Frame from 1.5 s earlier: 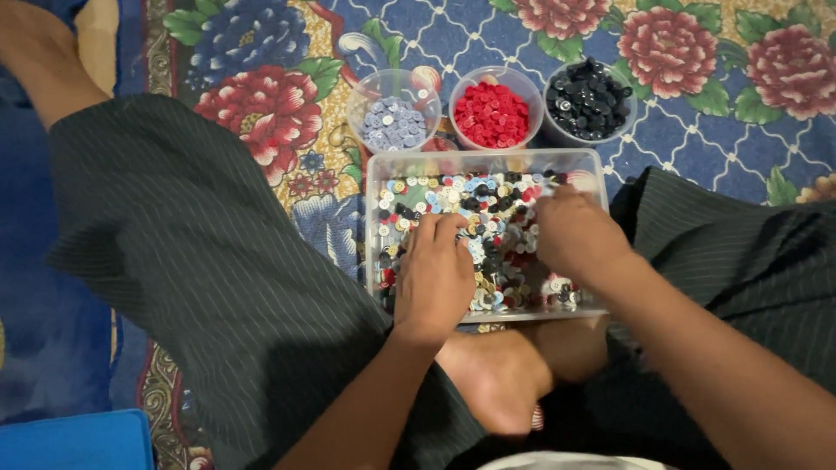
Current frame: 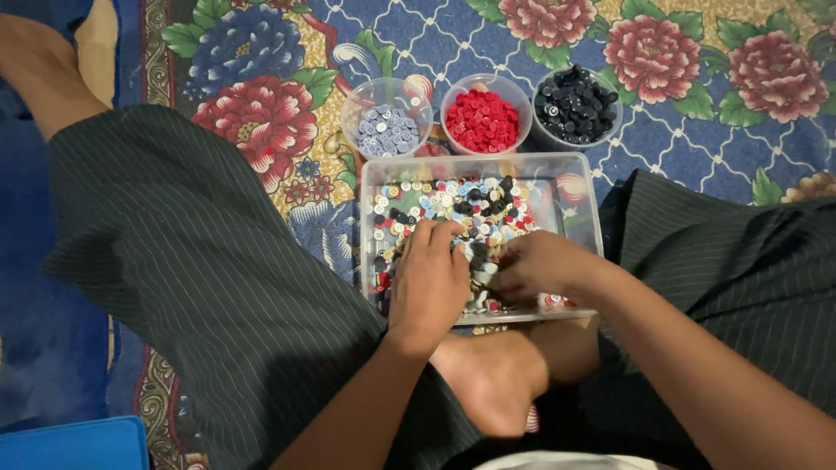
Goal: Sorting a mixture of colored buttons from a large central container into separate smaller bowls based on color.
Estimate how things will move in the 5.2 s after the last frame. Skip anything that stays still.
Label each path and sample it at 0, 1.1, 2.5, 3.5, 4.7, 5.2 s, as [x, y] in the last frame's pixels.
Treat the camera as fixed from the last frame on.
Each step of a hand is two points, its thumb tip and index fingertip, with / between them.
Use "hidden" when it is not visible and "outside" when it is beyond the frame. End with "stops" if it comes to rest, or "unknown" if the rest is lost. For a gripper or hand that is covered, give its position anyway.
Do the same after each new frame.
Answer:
left hand: [457, 246]/[461, 234] [472, 256]/[473, 252] [468, 269]/[482, 263] [474, 265]/[478, 265] [474, 257]/[479, 256] [469, 270]/[465, 264]
right hand: [501, 285]/[494, 275] [500, 259]/[502, 251] [524, 245]/[505, 230] [524, 252]/[528, 248] [512, 256]/[511, 259] [497, 268]/[506, 262]

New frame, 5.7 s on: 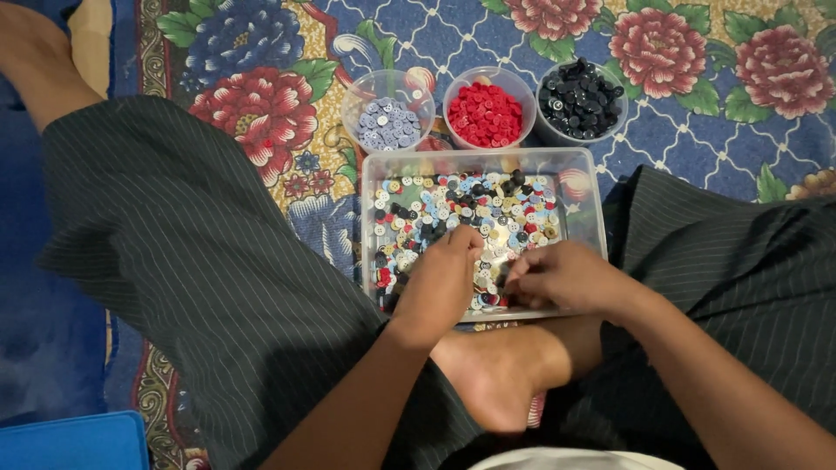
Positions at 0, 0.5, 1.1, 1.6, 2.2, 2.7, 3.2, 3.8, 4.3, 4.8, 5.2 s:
small bunch of red buttons: hidden hidden hidden [539, 252] [533, 261] [532, 258] [524, 248] [515, 237] [513, 240] [526, 226] hidden
left hand: [478, 249]/[476, 250] [480, 251]/[486, 246] [479, 268]/[481, 261] [482, 275]/[478, 281] [483, 260]/[481, 264] [483, 262]/[482, 263] [473, 257]/[473, 261] [470, 253]/[474, 254] [480, 266]/[478, 257] [475, 256]/[479, 241] [470, 257]/[480, 241]
right hand: [522, 283]/[516, 287] [509, 290]/[518, 290] [505, 303]/[508, 294] [512, 269]/[518, 266] [511, 282]/[514, 273] [509, 273]/[512, 272] [500, 274]/[493, 273] [493, 253]/[497, 243] [500, 253]/[502, 245] [509, 240]/[506, 235] [523, 230]/[516, 226]

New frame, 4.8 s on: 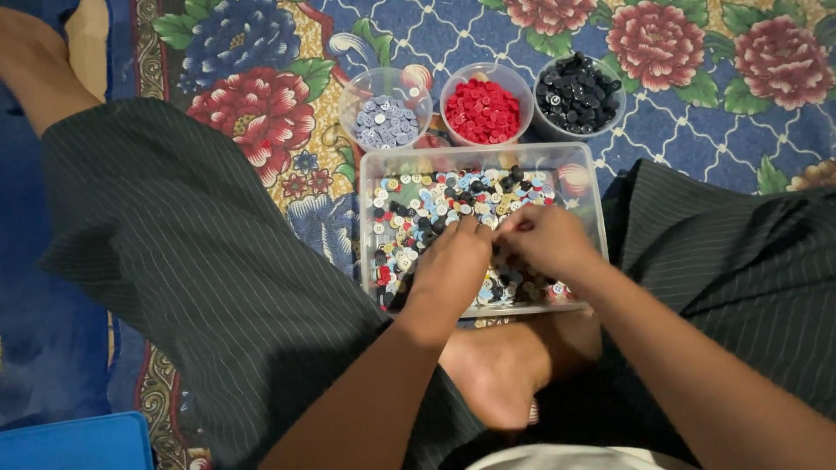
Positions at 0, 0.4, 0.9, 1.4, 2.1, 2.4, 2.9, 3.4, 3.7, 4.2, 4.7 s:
small bunch of red buttons: [524, 226] hidden hidden hidden hidden hidden hidden [525, 76] hidden hidden hidden
small bunch of red buttons: hidden hidden hidden hidden [460, 244] [459, 243] [458, 243] [468, 67] hidden hidden hidden
left hand: [473, 256]/[477, 241] [468, 257]/[478, 241] [478, 242]/[472, 242] [464, 245]/[474, 244] [473, 252]/[465, 247] [470, 250]/[464, 246] [471, 250]/[464, 248] [501, 80]/[503, 80] [498, 57]/[486, 43] [509, 253]/[500, 234] [505, 267]/[486, 228]
right hand: [508, 240]/[505, 235] [521, 230]/[514, 225] [496, 259]/[500, 252] [497, 245]/[508, 247] [491, 240]/[495, 239] [498, 237]/[500, 236] [497, 238]/[505, 239] [509, 98]/[510, 88] [521, 75]/[501, 57] [512, 272]/[498, 235] [512, 270]/[505, 228]

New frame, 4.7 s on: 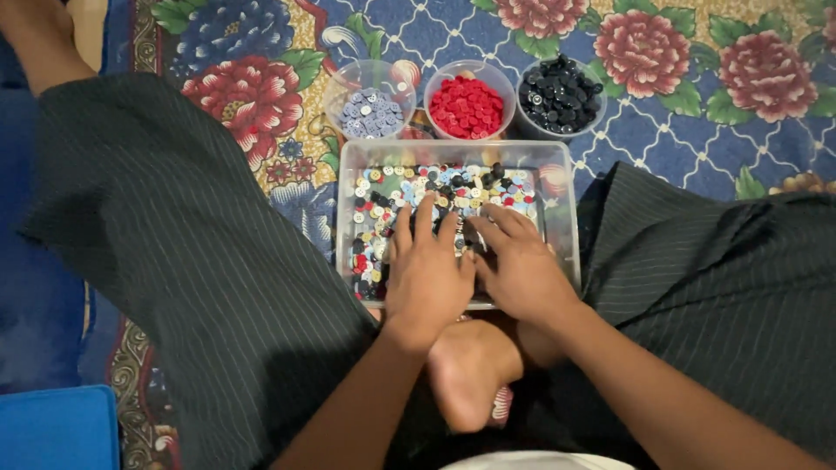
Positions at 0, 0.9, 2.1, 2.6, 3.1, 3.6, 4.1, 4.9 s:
left hand: [468, 255]/[452, 217] [474, 247]/[462, 241] [449, 240]/[459, 229] [456, 247]/[458, 225] [450, 244]/[455, 222] [450, 239]/[455, 224] [438, 207]/[435, 195] [438, 223]/[438, 229]
right hand: [477, 260]/[472, 219] [498, 240]/[496, 229] [510, 221]/[509, 217] [495, 225]/[502, 216] [496, 214]/[505, 214] [485, 216]/[493, 212] [492, 231]/[493, 223] [491, 220]/[481, 212]

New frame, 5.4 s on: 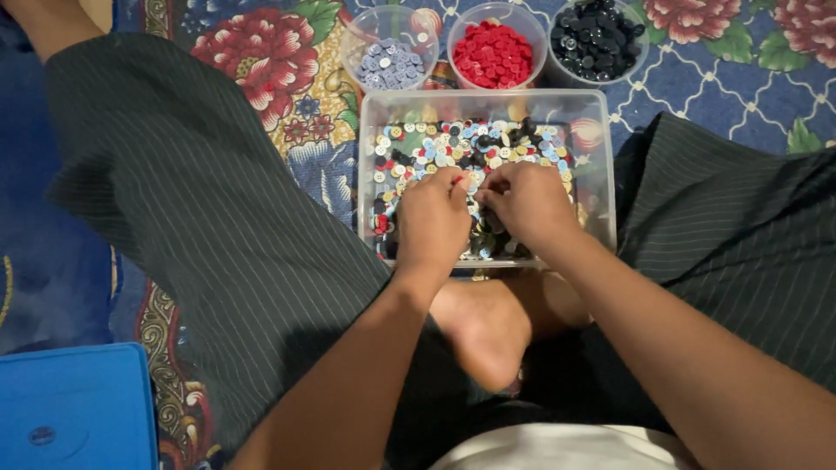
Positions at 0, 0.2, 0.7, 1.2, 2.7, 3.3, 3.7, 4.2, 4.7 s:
small bunch of red buttons: [458, 180] [446, 174] [452, 188] [461, 188] [440, 178] [440, 191] [460, 199] [456, 188] [443, 180]
left hand: [460, 182]/[464, 187] [449, 178]/[455, 178] [460, 182]/[467, 185] [470, 194]/[467, 193] [444, 181]/[453, 191] [458, 201]/[452, 195] [463, 202]/[464, 200] [468, 190]/[466, 185] [436, 185]/[453, 175]
right hand: [486, 200]/[488, 194] [487, 201]/[493, 198] [516, 183]/[505, 166] [535, 188]/[521, 169] [504, 199]/[500, 183] [546, 177]/[557, 169] [520, 208]/[520, 197] [530, 188]/[522, 173] [522, 206]/[496, 180]

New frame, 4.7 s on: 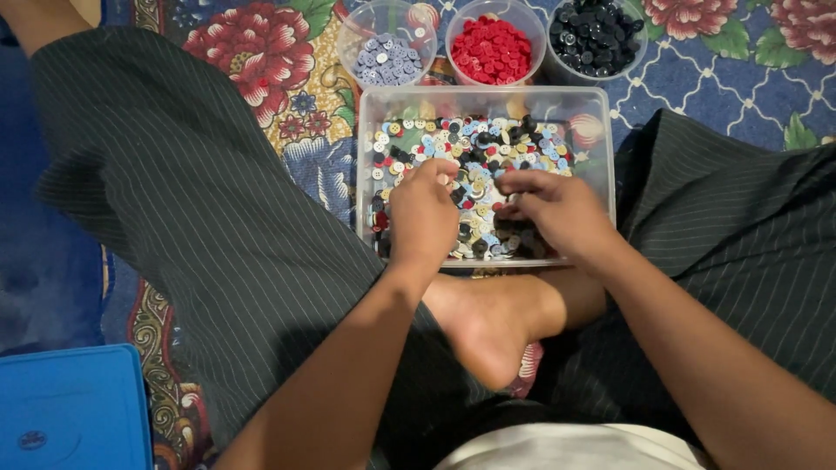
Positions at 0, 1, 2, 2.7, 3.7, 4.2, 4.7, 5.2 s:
small bunch of red buttons: [443, 179] hidden hidden [459, 190] hidden hidden hidden hidden
left hand: [437, 184]/[453, 174] [450, 176]/[444, 181] [458, 176]/[455, 179] [465, 182]/[465, 185] [471, 185]/[471, 178] [483, 192]/[485, 188] [484, 187]/[488, 196] [485, 179]/[479, 185]
right hand: [521, 206]/[496, 180] [526, 191]/[538, 188] [507, 194]/[513, 183] [493, 200]/[495, 182] [496, 210]/[505, 199] [502, 200]/[508, 206] [503, 204]/[506, 204] [519, 184]/[525, 199]

